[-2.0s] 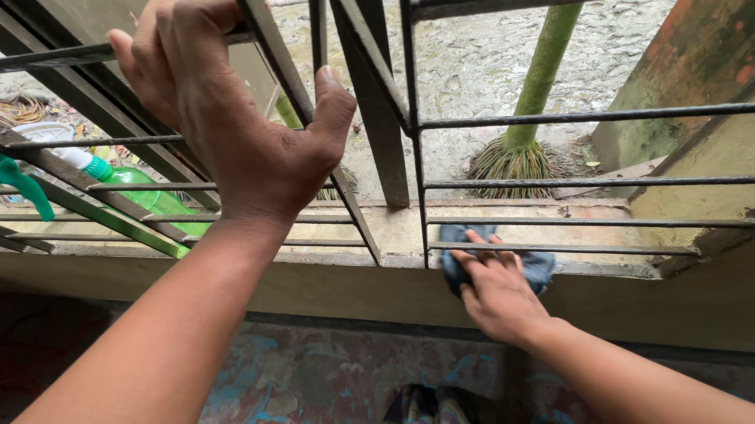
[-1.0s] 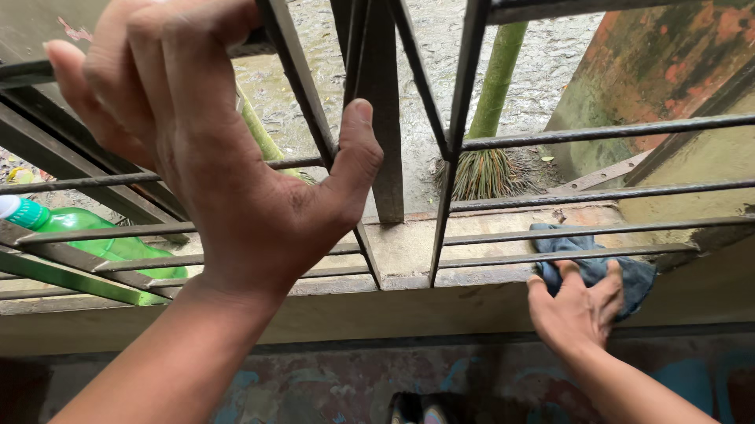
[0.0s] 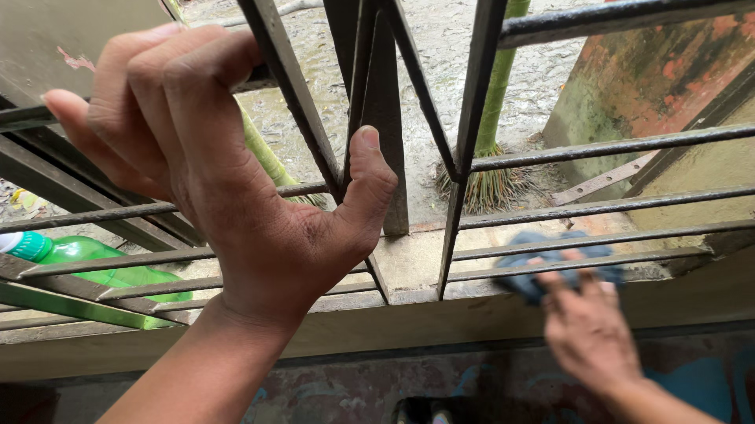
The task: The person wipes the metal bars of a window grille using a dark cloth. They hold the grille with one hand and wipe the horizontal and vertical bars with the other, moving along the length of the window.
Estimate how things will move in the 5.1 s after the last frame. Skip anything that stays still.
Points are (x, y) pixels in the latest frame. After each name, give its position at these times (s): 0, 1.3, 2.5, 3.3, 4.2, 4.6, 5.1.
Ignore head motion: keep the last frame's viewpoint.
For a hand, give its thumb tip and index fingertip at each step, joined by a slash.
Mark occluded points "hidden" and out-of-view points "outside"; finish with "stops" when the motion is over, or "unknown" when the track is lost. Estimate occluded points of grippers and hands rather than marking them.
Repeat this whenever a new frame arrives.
dark blue-grey cloth: (554, 261) (612, 250) (514, 245) (565, 246) (571, 243) (474, 252) (542, 240)
left hand: (377, 123)/(274, 56) (408, 295)/(357, 232) (414, 293)/(372, 211) (406, 292)/(372, 220) (399, 277)/(378, 215) stops
right hand: (553, 304)/(539, 274) (597, 275)/(597, 241) (490, 278)/(484, 247) (543, 272)/(550, 243) (539, 261)/(553, 231) (465, 285)/(446, 259) (511, 266)/(512, 238)

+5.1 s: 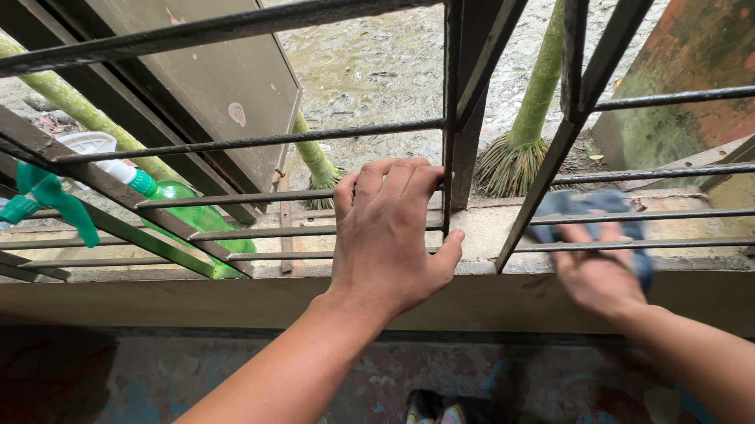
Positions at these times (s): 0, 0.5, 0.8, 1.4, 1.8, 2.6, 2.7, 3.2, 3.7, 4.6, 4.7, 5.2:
dark blue-grey cloth: (592, 227) (621, 240) (676, 218) (677, 224) (549, 242) (603, 205) (595, 214) (522, 235) (687, 229) (563, 240) (532, 236) (580, 208)
left hand: (456, 235)/(440, 173) (452, 236)/(439, 177) (457, 233)/(444, 174) (451, 227)/(439, 175) (455, 228)/(441, 178) (456, 235)/(444, 180) (458, 232)/(444, 181) (452, 234)/(441, 182) (457, 224)/(442, 179) (452, 207)/(440, 173) (453, 206)/(441, 173) (459, 208)/(442, 169)
right hand: (556, 252)/(559, 224) (606, 276)/(603, 238) (676, 245)/(669, 220) (654, 243)/(655, 220) (523, 267)/(530, 265) (586, 226)/(584, 197) (572, 231)/(569, 201) (519, 263)/(502, 238) (680, 263)/(669, 224) (550, 266)/(543, 244) (523, 264)/(513, 244) (555, 222)/(558, 194)

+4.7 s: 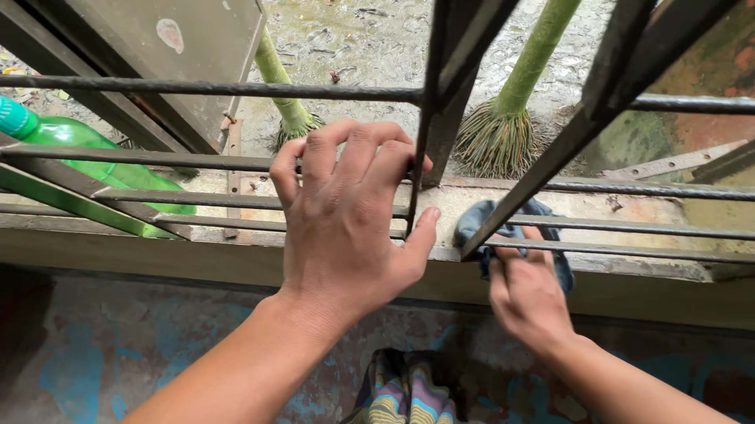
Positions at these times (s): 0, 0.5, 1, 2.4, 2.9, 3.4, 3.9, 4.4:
dark blue-grey cloth: (510, 236) (565, 211) (504, 233) (501, 231) (577, 217) (519, 228) (661, 222) (595, 246)
right hand: (496, 266)/(489, 242) (536, 222)/(544, 192) (502, 270)/(496, 247) (476, 256)/(467, 229) (542, 232)/(545, 200) (502, 258)/(498, 236) (657, 253)/(654, 228) (572, 267)/(575, 239)

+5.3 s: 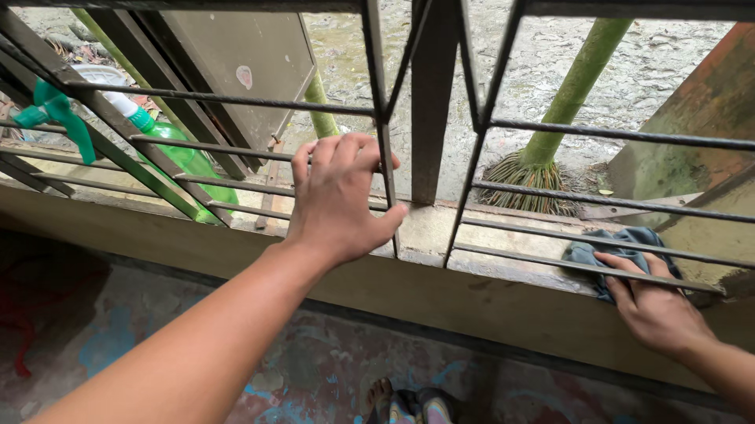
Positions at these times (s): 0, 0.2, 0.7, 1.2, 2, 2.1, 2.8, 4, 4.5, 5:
dark blue-grey cloth: (616, 257) (623, 252) (497, 245) (570, 248) (506, 247) (502, 251) (426, 256) (423, 241) (411, 261) (439, 241)
left hand: (400, 210)/(389, 163) (401, 209)/(390, 161) (403, 206)/(389, 158) (404, 210)/(390, 158) (246, 199)/(258, 153) (240, 202)/(254, 153) (247, 215)/(254, 149) (250, 215)/(258, 150) stops
right hand: (611, 281)/(602, 253) (612, 279)/(604, 250) (483, 267)/(473, 245) (562, 269)/(553, 243) (487, 265)/(486, 239) (485, 272)/(489, 250) (436, 239)/(463, 248) (433, 279)/(427, 231) (409, 263)/(429, 232) (441, 254)/(436, 219)

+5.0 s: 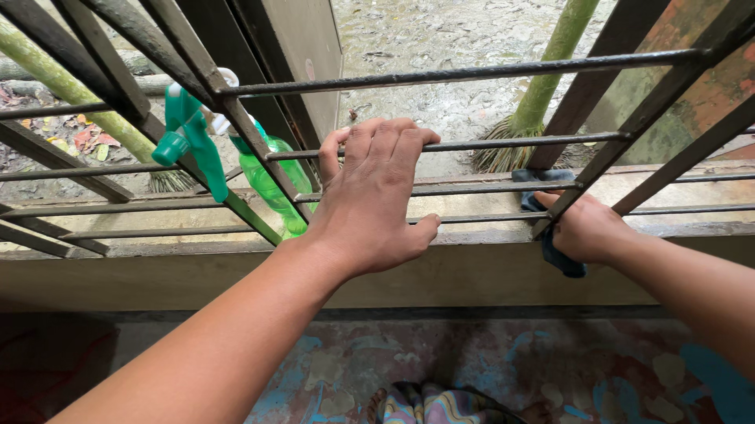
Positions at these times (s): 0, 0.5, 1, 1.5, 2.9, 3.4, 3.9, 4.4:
dark blue-grey cloth: (550, 214) (546, 240) (486, 278) (481, 230) (439, 215) (498, 206) (427, 213) (502, 213)
left hand: (429, 221)/(430, 138) (431, 220)/(430, 136) (431, 229)/(426, 134) (377, 243)/(352, 134) (384, 264)/(361, 138) (386, 261)/(357, 134) (384, 261)/(358, 136) (380, 268)/(352, 132)
right hand: (559, 227)/(538, 192) (551, 243)/(557, 221) (493, 268)/(518, 253) (469, 237)/(472, 216) (407, 249)/(409, 213) (482, 222)/(492, 191) (401, 256)/(395, 222) (477, 228)/(491, 198)

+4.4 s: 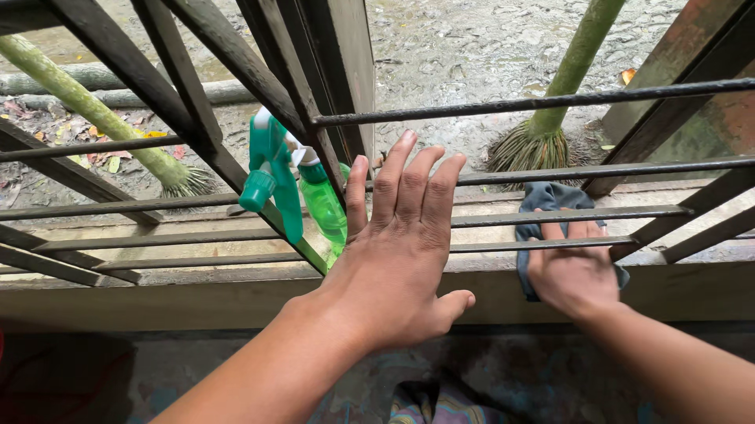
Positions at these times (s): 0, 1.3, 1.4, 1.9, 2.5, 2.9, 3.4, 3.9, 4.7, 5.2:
dark blue-grey cloth: (560, 230) (485, 251) (496, 249) (504, 239) (609, 292) (634, 323) (645, 217) (603, 218) (582, 381) (538, 265)
left hand: (470, 300)/(452, 156) (470, 300)/(452, 156) (469, 300)/(452, 156) (478, 304)/(451, 156) (476, 305)/(445, 161) (479, 299)/(448, 155) (481, 299)/(450, 159) (484, 290)/(449, 153) stops
right hand: (533, 245)/(547, 213) (477, 280)/(471, 244) (495, 272)/(491, 234) (486, 264)/(484, 223) (621, 291)/(629, 262) (656, 321)/(679, 322) (644, 202)/(658, 191) (612, 248)/(595, 217) (592, 359)/(597, 339) (545, 252)/(569, 256)

